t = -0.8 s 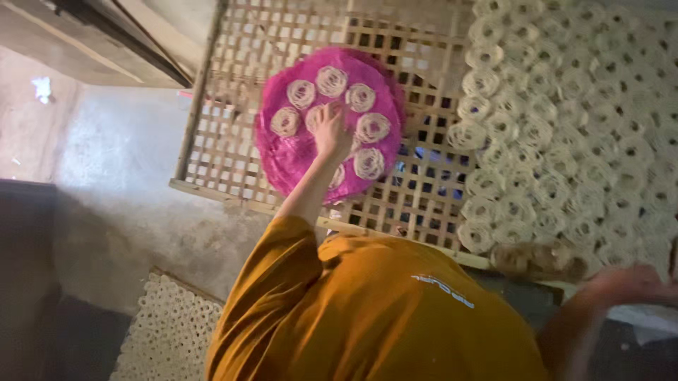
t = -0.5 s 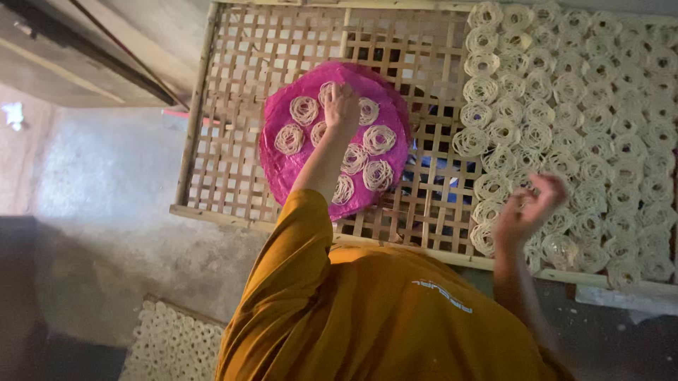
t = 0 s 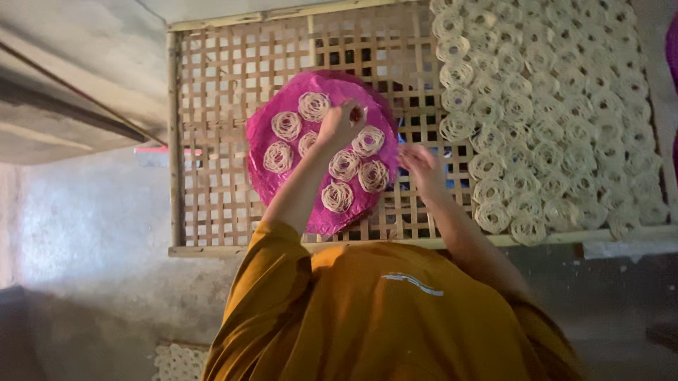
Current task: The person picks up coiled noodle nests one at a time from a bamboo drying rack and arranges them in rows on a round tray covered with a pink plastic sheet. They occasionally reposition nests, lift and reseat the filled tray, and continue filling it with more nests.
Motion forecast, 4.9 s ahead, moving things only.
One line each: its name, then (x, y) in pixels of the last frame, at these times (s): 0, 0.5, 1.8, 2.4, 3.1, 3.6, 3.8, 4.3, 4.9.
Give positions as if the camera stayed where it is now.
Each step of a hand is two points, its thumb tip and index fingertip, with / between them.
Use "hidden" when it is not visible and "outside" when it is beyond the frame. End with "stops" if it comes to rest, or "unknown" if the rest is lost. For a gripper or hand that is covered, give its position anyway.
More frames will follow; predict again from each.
coiled noodle nest: (354, 114) (456, 154) (456, 162) stops
coiled noodle nest: (368, 141) (368, 141) (432, 181) (451, 188) stops
coiled noodle nest: (372, 175) (372, 175) (372, 175) (372, 175) (377, 190) (434, 214) (450, 215) (456, 212) (460, 208)
coiled noodle nest: (343, 164) (343, 164) (343, 164) (343, 164) (343, 164) (343, 164) (343, 164) (343, 164) (359, 189)
left hand: (366, 113)/(363, 111) (386, 161)/(384, 140) (416, 212)/(425, 202) (364, 185)/(364, 173) (374, 192)/(376, 189) (394, 224)/(400, 217) (371, 205)/(377, 198) (332, 173)/(332, 162) (362, 191)/(362, 184)
right hand: (409, 155)/(402, 151) (454, 145)/(452, 147) (440, 183)/(435, 179) (463, 185)/(466, 177) (404, 205)/(396, 204) (441, 212)/(438, 208) (456, 215)/(463, 206) (460, 206)/(478, 197) (385, 204)/(375, 208)

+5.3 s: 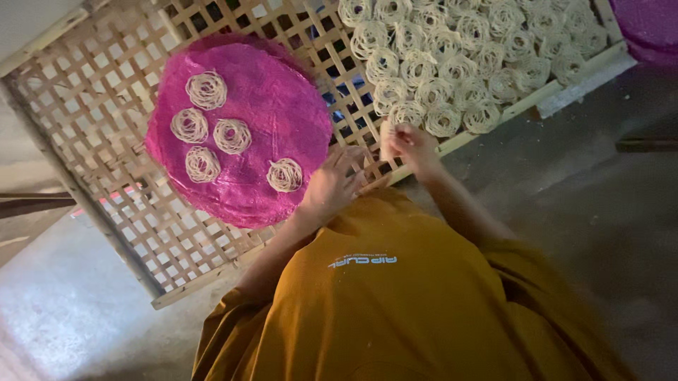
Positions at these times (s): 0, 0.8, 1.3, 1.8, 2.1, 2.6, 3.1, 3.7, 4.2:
coiled noodle nest: (388, 141) (417, 139) (422, 127) stops
coiled noodle nest: (284, 175) (284, 175) (266, 163) (301, 122) (293, 41) outside outside outside outside
coiled noodle nest: (207, 90) (207, 90) (207, 90) (207, 90) (207, 90) (207, 90) (210, 87) (247, 51) outside
left hand: (361, 172)/(360, 148) (275, 174)/(265, 150) (276, 154)/(270, 149) (319, 130)/(298, 104) (303, 93)/(291, 71) (212, 99)/(180, 86) (210, 88)/(197, 90) (273, 63)/(244, 53) (205, 141)/(174, 136)
right hand: (392, 140)/(389, 138) (421, 127)/(429, 111) (330, 136)/(326, 126) (327, 107)/(325, 115) (311, 40)/(308, 41) outside outside (260, 35)/(261, 46) outside

